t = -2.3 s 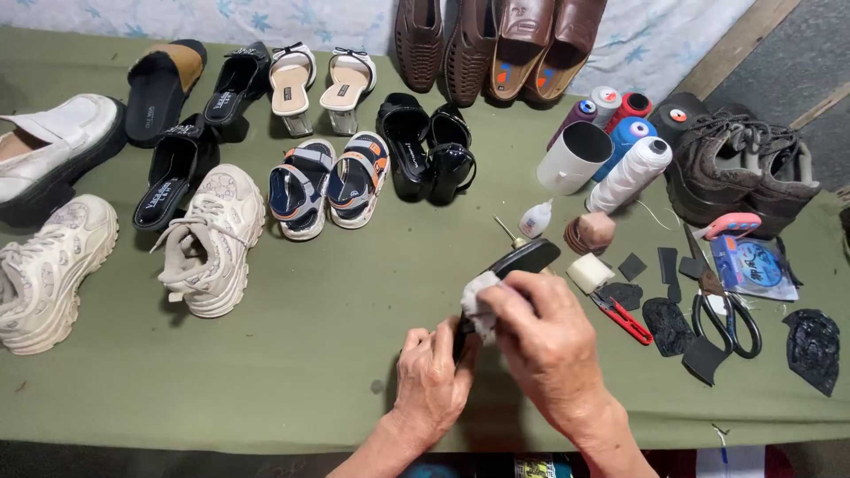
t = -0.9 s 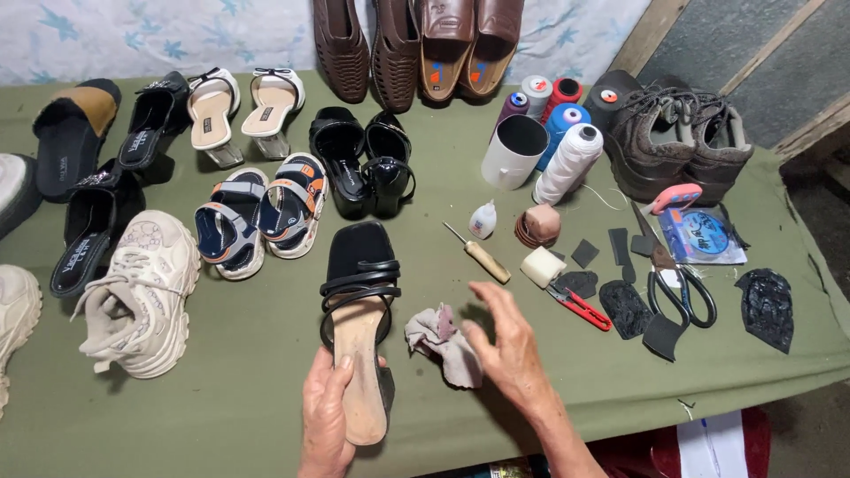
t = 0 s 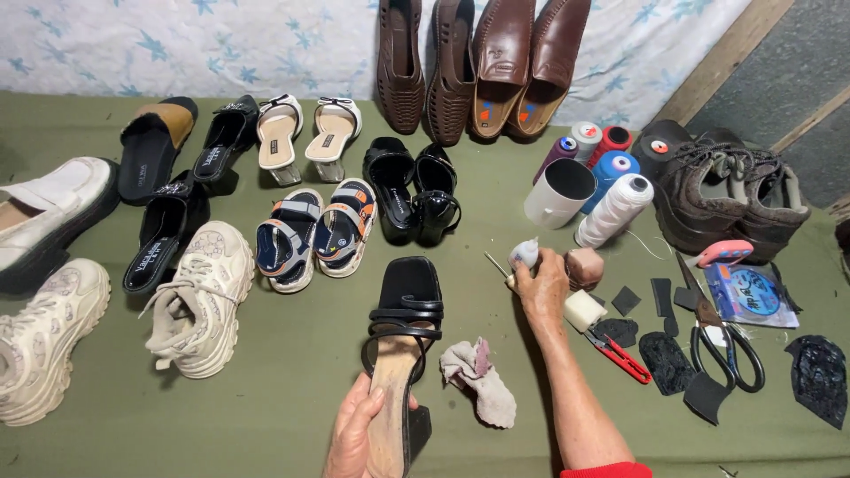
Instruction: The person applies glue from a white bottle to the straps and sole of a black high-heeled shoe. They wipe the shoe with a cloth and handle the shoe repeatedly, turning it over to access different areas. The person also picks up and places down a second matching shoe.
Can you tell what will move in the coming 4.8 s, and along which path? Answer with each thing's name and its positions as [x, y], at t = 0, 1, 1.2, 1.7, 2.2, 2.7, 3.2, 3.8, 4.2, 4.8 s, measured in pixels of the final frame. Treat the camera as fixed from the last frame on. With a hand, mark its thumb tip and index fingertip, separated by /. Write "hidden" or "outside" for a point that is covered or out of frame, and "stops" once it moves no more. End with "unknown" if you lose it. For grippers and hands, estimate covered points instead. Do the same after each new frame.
black strappy high-heeled sandal: [400, 358] [408, 367] [409, 370] [407, 373] [403, 372] [402, 371] [407, 375] [411, 379] [383, 363] [389, 360]
small white glue bottle: [525, 255] [504, 302] [496, 306] [492, 311] [487, 319] [488, 329] [502, 326] [506, 318] [520, 333] [515, 347]
left hand: [382, 388]/[397, 369] [386, 398]/[402, 381] [386, 400]/[403, 380] [384, 404]/[401, 379] [381, 403]/[400, 378] [382, 402]/[396, 376] [385, 406]/[403, 381] [386, 409]/[396, 407] [357, 397]/[364, 366] [361, 398]/[365, 363]
right hand: [519, 262]/[534, 258] [510, 319]/[512, 290] [507, 319]/[507, 294] [505, 324]/[504, 296] [502, 332]/[499, 304] [508, 341]/[501, 314] [518, 337]/[513, 311] [524, 335]/[518, 303] [534, 344]/[532, 319] [522, 364]/[523, 334]

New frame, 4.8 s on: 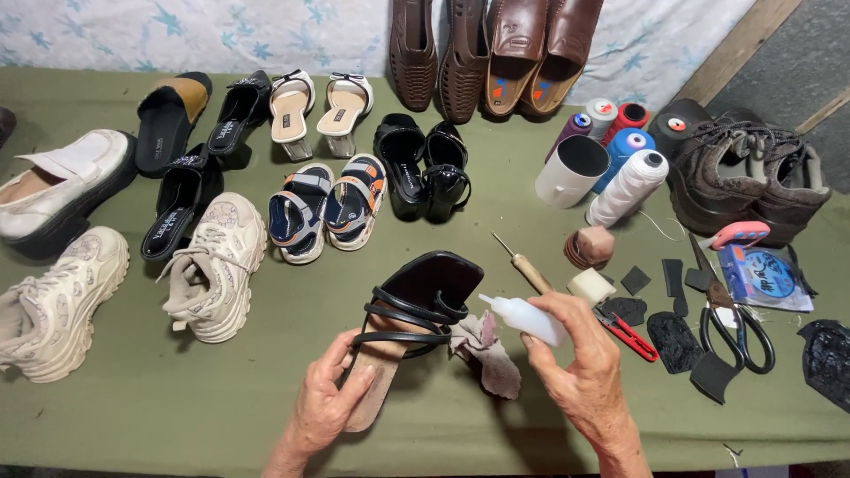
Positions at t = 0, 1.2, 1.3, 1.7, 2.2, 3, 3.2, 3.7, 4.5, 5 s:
black strappy high-heeled sandal: [398, 332] [407, 341] [407, 342] [407, 343] [406, 344] [410, 350] [413, 351] [417, 350] [411, 346] [401, 344]
small white glue bottle: [525, 317] [548, 322] [545, 322] [541, 324] [530, 329] [512, 336] [507, 337] [509, 338] [548, 323] [526, 327]
left hand: [371, 366]/[376, 334] [373, 363]/[379, 333] [372, 363]/[380, 334] [377, 361]/[385, 333] [378, 356]/[389, 336] [378, 352]/[399, 339] [385, 354]/[404, 340] [395, 353]/[408, 342] [378, 369]/[390, 347] [371, 361]/[383, 336]
right hand: [531, 337]/[533, 307] [557, 337]/[556, 310] [556, 339]/[552, 311] [555, 339]/[549, 310] [543, 344]/[532, 317] [530, 349]/[517, 322] [524, 350]/[510, 321] [524, 351]/[513, 322] [553, 341]/[554, 309] [536, 339]/[532, 314]

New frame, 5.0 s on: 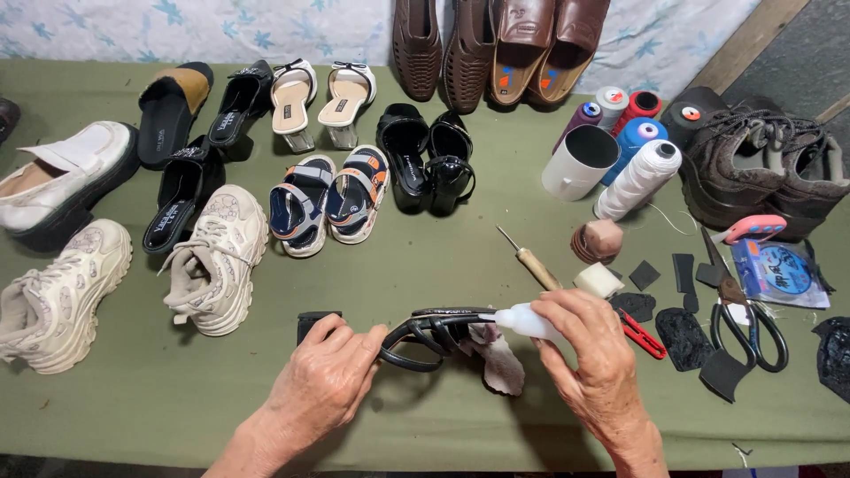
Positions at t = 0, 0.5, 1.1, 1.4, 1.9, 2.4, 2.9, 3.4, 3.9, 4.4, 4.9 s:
black strappy high-heeled sandal: [401, 337] [398, 334] [395, 331] [390, 333] [393, 331] [395, 318] [423, 325] [431, 333] stops
small white glue bottle: [529, 321] [532, 319] [543, 317] [546, 315] [540, 313] [566, 304] [548, 307] [543, 309] [539, 304] stops
left hand: [371, 354]/[383, 329] [365, 346]/[381, 325] [364, 349]/[374, 324] [356, 354]/[367, 324] [352, 358]/[364, 335] [356, 359]/[350, 322] [400, 358]/[411, 325] [407, 364]/[423, 331] [402, 368]/[418, 335] stops
right hand: [540, 333]/[536, 309] [544, 330]/[539, 304] [556, 331]/[552, 306] [558, 328]/[554, 303] [545, 331]/[547, 301] [562, 321]/[571, 297] [553, 324]/[560, 297] [550, 325]/[554, 298] [548, 320]/[552, 295] [548, 319]/[548, 294] [552, 312]/[553, 287]

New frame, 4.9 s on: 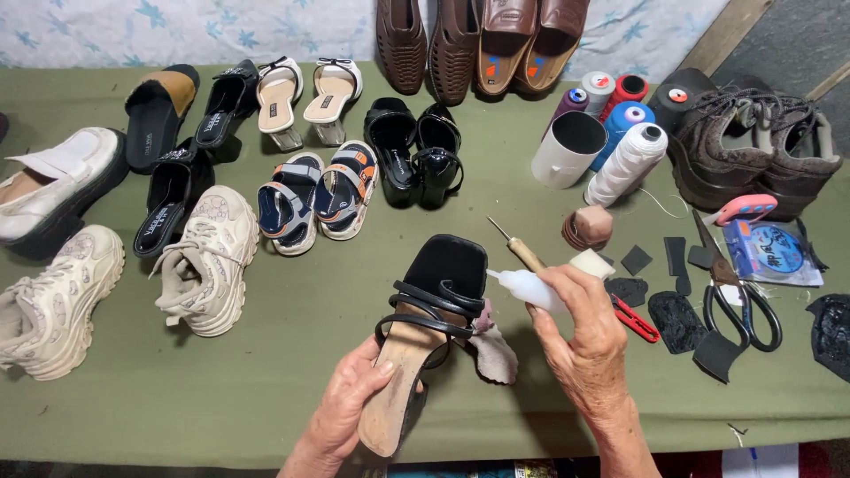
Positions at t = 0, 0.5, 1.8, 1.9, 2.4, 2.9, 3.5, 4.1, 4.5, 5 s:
small white glue bottle: [529, 288] [524, 296] [516, 315] [512, 317] [524, 311] [525, 294] stops
left hand: [395, 362]/[414, 333] [394, 365]/[410, 342] [398, 355]/[410, 354] [396, 354]/[411, 352] [397, 356]/[410, 354] [400, 364]/[411, 363] [399, 366]/[414, 355] stops
right hand: [542, 302]/[542, 277] [538, 311]/[536, 284] [527, 330]/[527, 303] [522, 334]/[522, 307] [534, 326]/[536, 299] [538, 308]/[537, 283] [543, 310]/[542, 284] [546, 302]/[548, 275] [544, 306]/[545, 279] [544, 305]/[542, 279]

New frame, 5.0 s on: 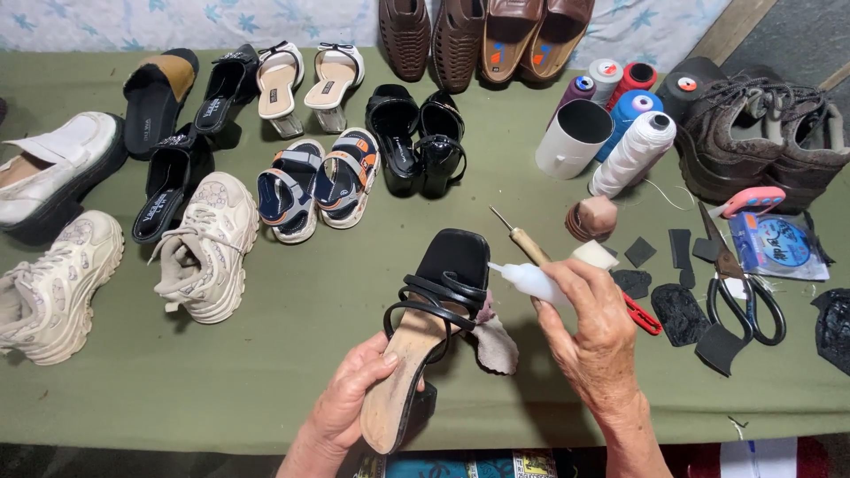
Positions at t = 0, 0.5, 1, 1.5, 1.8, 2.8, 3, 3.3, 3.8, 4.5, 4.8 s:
small white glue bottle: [531, 281] [527, 292] [529, 291] [532, 287] [534, 274] [521, 296] [523, 291] [518, 295] [518, 294] [531, 287] [541, 284]
left hand: [399, 358]/[416, 345] [397, 356]/[414, 348] [400, 359]/[413, 353] [400, 361]/[413, 354] [401, 365]/[415, 354] [394, 357]/[408, 356] stops
right hand: [546, 295]/[545, 269] [542, 306]/[541, 280] [544, 305]/[543, 280] [547, 302]/[548, 274] [549, 288]/[551, 262] [542, 307]/[536, 282] [541, 301]/[538, 277] [539, 308]/[533, 281] [539, 306]/[535, 280] [548, 299]/[548, 272] [557, 298]/[560, 271]

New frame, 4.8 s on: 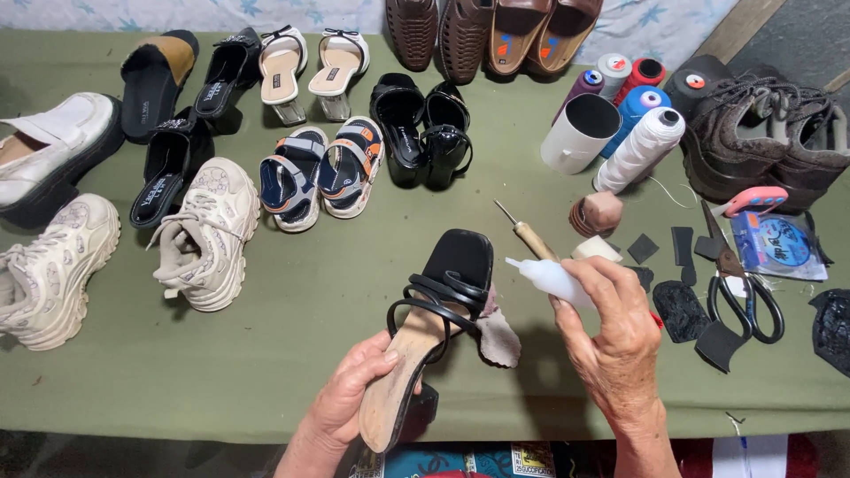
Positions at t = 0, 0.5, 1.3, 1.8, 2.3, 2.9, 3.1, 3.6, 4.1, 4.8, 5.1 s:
small white glue bottle: [549, 278] [526, 289] [526, 288] [527, 286] [533, 280] [544, 271] [536, 281] [523, 287] [522, 295] [517, 299] [511, 303]
right hand: [565, 292]/[569, 265] [542, 301]/[543, 276] [546, 300]/[543, 275] [548, 299]/[542, 272] [549, 290]/[551, 264] [558, 283]/[560, 256] [552, 295]/[554, 267] [544, 301]/[538, 272] [544, 307]/[539, 281] [534, 313]/[532, 284] [529, 318]/[526, 290]

